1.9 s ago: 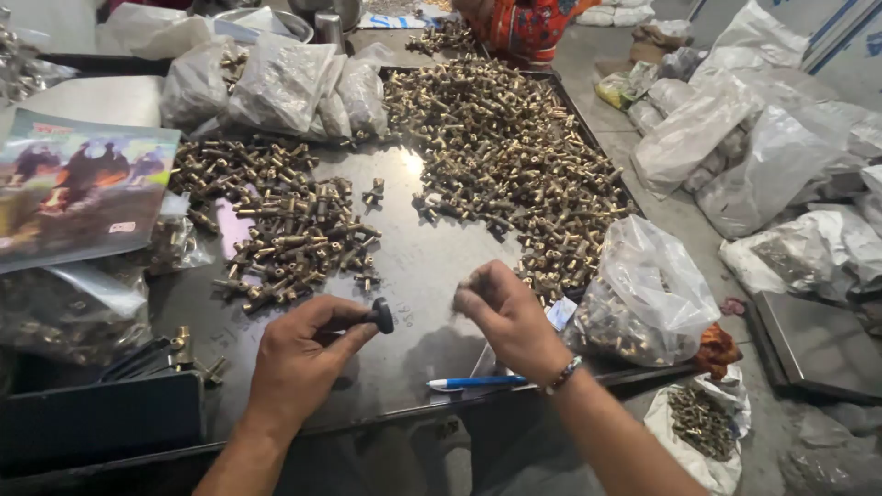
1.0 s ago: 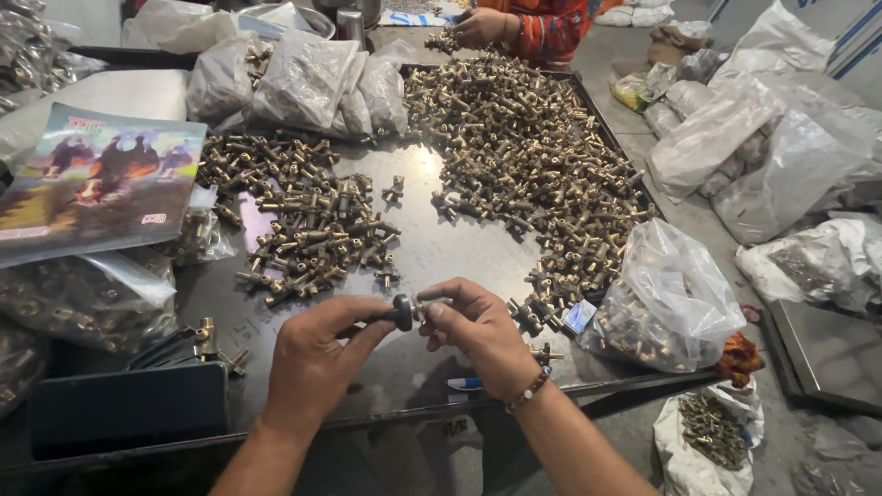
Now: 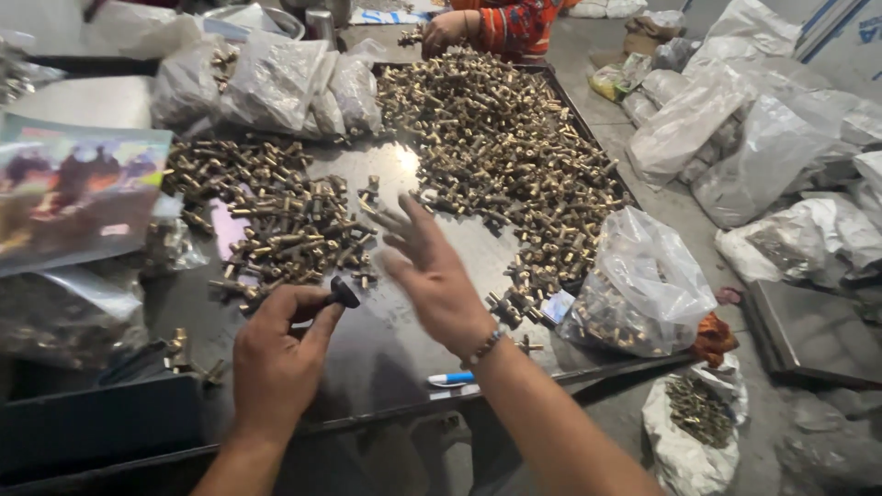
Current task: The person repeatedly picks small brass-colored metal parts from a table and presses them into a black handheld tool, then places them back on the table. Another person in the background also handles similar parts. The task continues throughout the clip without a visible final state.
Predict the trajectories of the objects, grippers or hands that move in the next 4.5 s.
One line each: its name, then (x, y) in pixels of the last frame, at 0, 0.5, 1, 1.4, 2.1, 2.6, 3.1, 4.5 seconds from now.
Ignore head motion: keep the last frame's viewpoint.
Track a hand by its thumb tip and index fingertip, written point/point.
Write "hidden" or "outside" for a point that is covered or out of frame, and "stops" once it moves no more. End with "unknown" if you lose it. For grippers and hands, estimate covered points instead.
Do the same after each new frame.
black handheld gauge tool: (340, 293) (364, 313) (353, 301) (355, 308) (365, 321) (351, 301) (372, 316) (382, 331)
small brass valve part: (498, 304) (489, 302) (380, 295) (379, 307) (387, 319) hidden hidden hidden
small brass valve part: hidden hidden hidden hidden hidden hidden (496, 292) (405, 332)
left hand: (335, 305)/(323, 296) (357, 324)/(349, 313) (347, 316)/(340, 300) (349, 320)/(347, 302) (356, 337)/(352, 319) (344, 318)/(338, 311) (364, 331)/(356, 314) (371, 346)/(367, 330)
right hand: (386, 253)/(398, 197) (495, 314)/(504, 305) (394, 293)/(384, 294) (392, 298)/(387, 312) (386, 300)/(393, 334) (404, 294)/(414, 224) (490, 300)/(503, 289) (414, 323)/(406, 320)

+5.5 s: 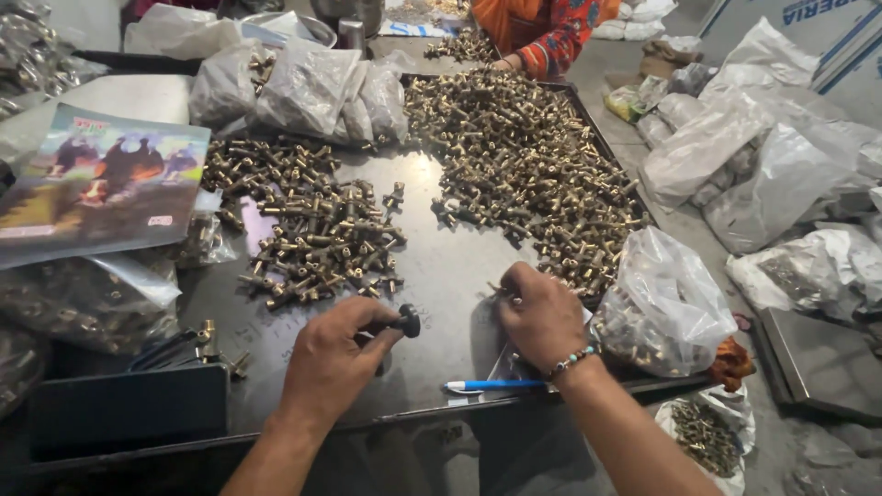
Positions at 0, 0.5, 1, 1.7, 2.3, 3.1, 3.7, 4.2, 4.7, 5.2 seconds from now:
black handheld gauge tool: (407, 321) (406, 314) (412, 331) (384, 300) (405, 326) (403, 321) (401, 319) (404, 325) (398, 336) (374, 297)
small brass valve part: (502, 292) (439, 311) (428, 331) (482, 274) hidden hidden hidden hidden hidden hidden
handful of brass valve parts: (466, 212) (466, 212) (466, 212) (466, 212) (454, 189) (487, 265) stops
small brass valve part: hidden hidden hidden hidden hidden (472, 285) (436, 317) (436, 319) (426, 336) (458, 286)
left hand: (398, 334)/(393, 317) (396, 328)/(393, 312) (398, 341)/(400, 322) (378, 317)/(367, 302) (395, 340)/(390, 325) (394, 334)/(389, 318) (392, 332)/(391, 316) (395, 338)/(395, 321) (379, 337)/(387, 328) (369, 317)/(360, 298)
right hand: (503, 300)/(511, 288) (453, 309)/(442, 313) (435, 340)/(425, 327) (493, 269)/(482, 288) (427, 209)/(431, 186) (470, 296)/(468, 290) (446, 323)/(442, 312) (445, 327)/(442, 310) (422, 354)/(422, 334) (465, 292)/(463, 294)

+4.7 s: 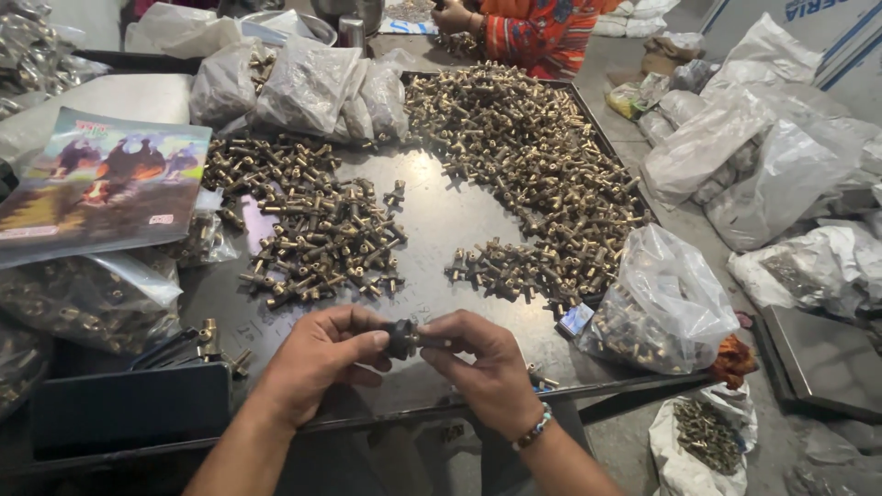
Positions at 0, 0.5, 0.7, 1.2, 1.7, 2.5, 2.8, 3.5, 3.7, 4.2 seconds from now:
black handheld gauge tool: (400, 339) (376, 300) (376, 298) (395, 317) (398, 309) (387, 311) (356, 284) (384, 304) (383, 299) (362, 285)
small brass valve part: (429, 339) (460, 289) hidden hidden hidden hidden hidden hidden hidden hidden
small brass valve part: hidden hidden hidden (426, 267) (421, 312) (413, 301) (427, 219) hidden hidden hidden
small brass valve part: hidden hidden hidden hidden hidden hidden hidden (420, 273) (409, 261) (395, 275)
left hand: (381, 340)/(389, 331) (371, 320)/(362, 301) (369, 314)/(363, 301) (388, 327)/(386, 303) (386, 327)/(383, 307) (378, 327)/(372, 306) (353, 297)/(341, 287) (377, 318)/(369, 304) (374, 312)/(365, 298) (353, 298)/(347, 284)
right hand: (424, 357)/(424, 337) (467, 295)/(465, 297) (422, 249)/(436, 193) (434, 280)/(436, 267) (438, 310)/(425, 312) (411, 290)/(415, 320) (446, 214)/(442, 235) (426, 284)/(416, 269) (422, 282)/(415, 271) (402, 268)/(401, 263)

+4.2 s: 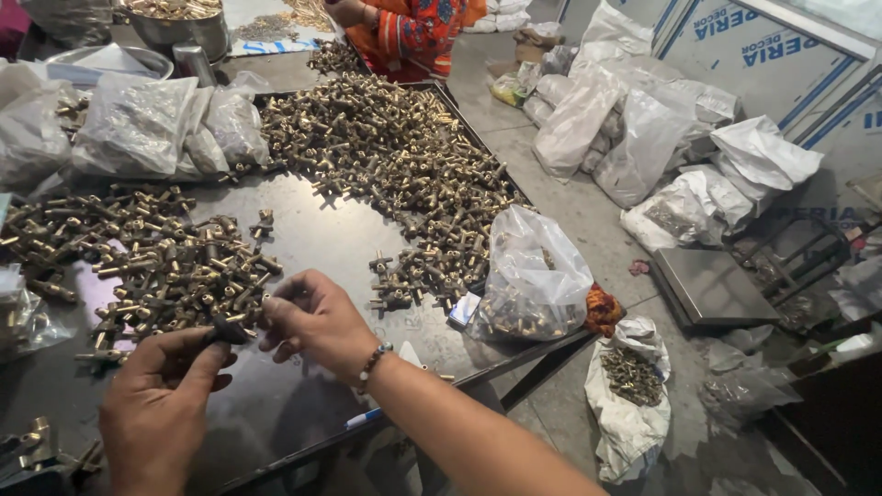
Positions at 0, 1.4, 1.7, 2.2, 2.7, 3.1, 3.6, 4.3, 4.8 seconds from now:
black handheld gauge tool: (227, 331) (236, 339) (238, 347) (234, 330) (249, 337) (244, 338) (242, 338) (232, 339) (189, 330)
small brass valve part: (267, 311) (260, 331) (256, 332) (248, 267) hidden hidden hidden hidden hidden
small brass valve part: hidden hidden hidden hidden hidden (293, 305) (269, 330) (253, 326) (204, 242)
left hand: (217, 347)/(210, 333) (221, 353)/(220, 335) (218, 355)/(227, 343) (223, 344)/(214, 337) (240, 353)/(234, 344) (237, 354)/(231, 339) (233, 353)/(228, 333) (218, 359)/(211, 339) (180, 344)/(170, 336)
right hand: (272, 302)/(275, 297) (265, 343)/(257, 329) (266, 344)/(259, 330) (272, 285)/(266, 235) (300, 315)/(274, 304) (297, 318)/(304, 303) (284, 343)/(276, 325) (259, 325)/(262, 326) (239, 251)/(224, 227)

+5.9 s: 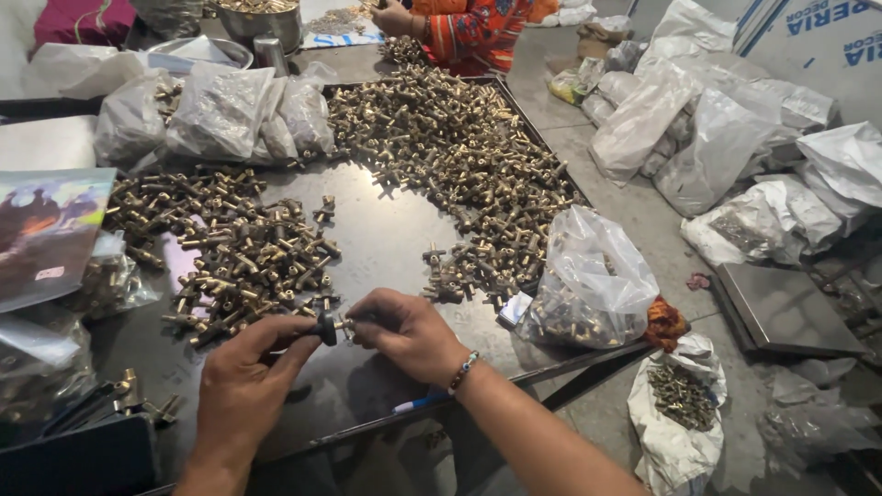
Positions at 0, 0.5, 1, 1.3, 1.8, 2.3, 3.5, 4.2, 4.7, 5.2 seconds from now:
black handheld gauge tool: (324, 328) (321, 338) (322, 319) (287, 306) (331, 328) (337, 334) (332, 330) (337, 342) stops
small brass valve part: (346, 327) (342, 331) (343, 308) (318, 239) hidden hidden hidden hidden hidden hidden
small brass valve part: hidden hidden hidden hidden (451, 292) (428, 299) (360, 328) (360, 338) hidden hidden
left hand: (315, 340)/(311, 322) (303, 344)/(311, 335) (314, 335)/(305, 324) (280, 321)/(272, 316) (322, 341)/(316, 332) (329, 347)/(321, 335) (323, 345)/(323, 327) (326, 358)/(323, 339) stops
right hand: (357, 330)/(352, 319) (350, 337)/(344, 325) (350, 303)/(345, 303) (352, 249)/(341, 215) (453, 298)/(450, 278) (421, 310)/(437, 290) (369, 326)/(361, 334) (358, 326)/(365, 348) (430, 244)/(436, 213) (409, 302)/(418, 287)

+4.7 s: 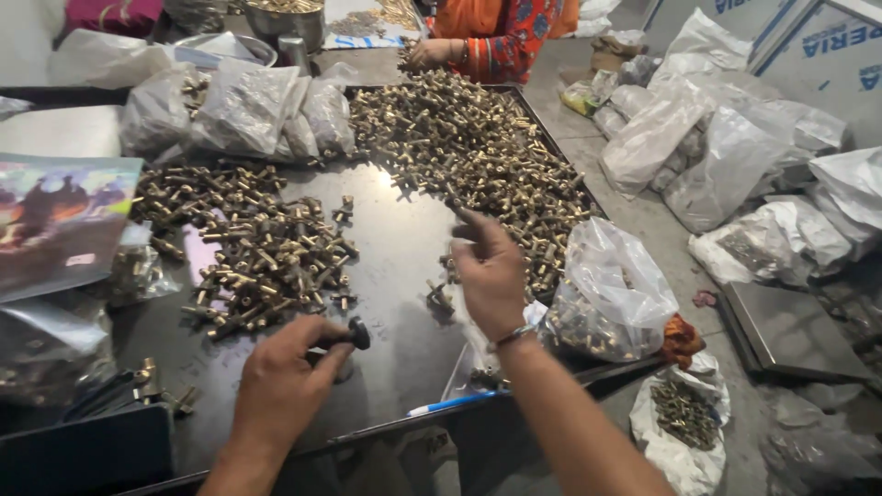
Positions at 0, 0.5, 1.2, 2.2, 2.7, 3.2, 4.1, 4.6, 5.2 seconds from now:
black handheld gauge tool: (356, 333) (357, 333) (357, 329) (356, 333) (329, 327) (335, 308) (351, 329) (338, 315) (358, 301)
small brass valve part: (440, 298) (429, 288) (380, 330) (381, 331) (371, 321) (397, 283) hidden hidden hidden
small brass valve part: (448, 260) (448, 260) (448, 260) (448, 260) (448, 260) (448, 260) (407, 267) (354, 291) (373, 293)
left hand: (346, 348)/(341, 336) (349, 348)/(346, 334) (344, 341)/(342, 323) (343, 347)/(342, 328) (311, 333)/(317, 323) (328, 325)/(318, 309) (343, 343)/(335, 330) (329, 328)/(324, 314) (350, 314)/(346, 298)
right hand: (449, 244)/(455, 214) (425, 300)/(434, 286) (383, 345)/(373, 314) (379, 340)/(375, 323) (365, 335)/(359, 315) (397, 280)/(388, 287) (419, 277)/(417, 265) (371, 292)/(366, 289) (390, 279)/(379, 291)

